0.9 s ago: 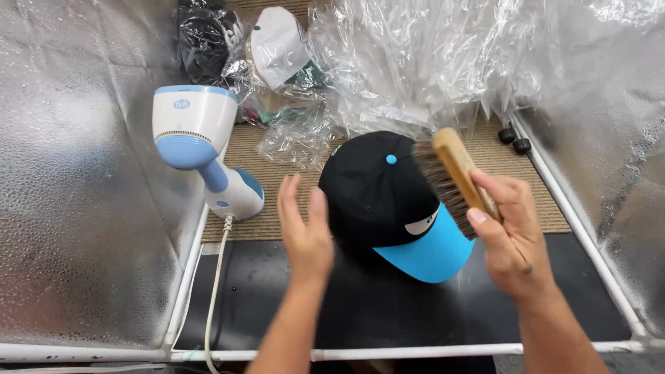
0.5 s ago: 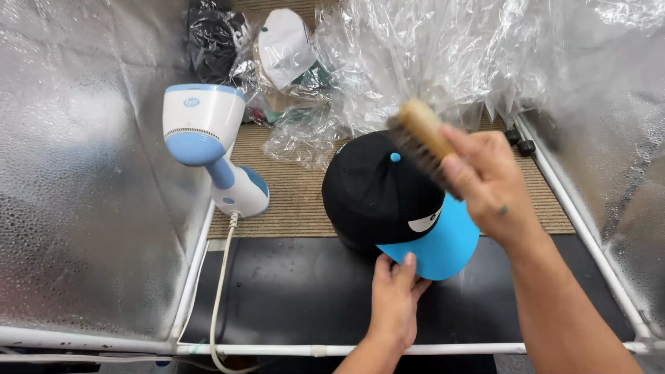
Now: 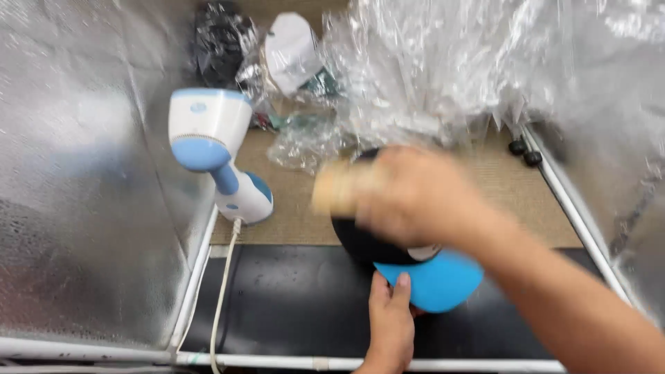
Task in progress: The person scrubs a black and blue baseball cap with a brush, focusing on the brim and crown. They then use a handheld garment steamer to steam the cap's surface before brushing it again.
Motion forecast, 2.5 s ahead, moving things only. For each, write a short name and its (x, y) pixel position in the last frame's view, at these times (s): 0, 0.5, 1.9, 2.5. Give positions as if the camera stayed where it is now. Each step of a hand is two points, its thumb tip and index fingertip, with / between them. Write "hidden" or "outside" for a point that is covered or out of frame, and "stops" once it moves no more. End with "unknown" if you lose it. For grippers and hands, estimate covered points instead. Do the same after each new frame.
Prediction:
black and blue baseball cap: (405, 244) (405, 245) (394, 229) (394, 227)
wooden bristle brush: (348, 189) (432, 161) (469, 219) (469, 219)
left hand: (403, 276)/(401, 261) (353, 278)/(365, 278) (344, 261)/(357, 259) (345, 258)/(356, 254)
right hand: (347, 204)/(385, 201) (420, 154)/(444, 169) (482, 217)/(468, 213) (483, 225)/(480, 208)

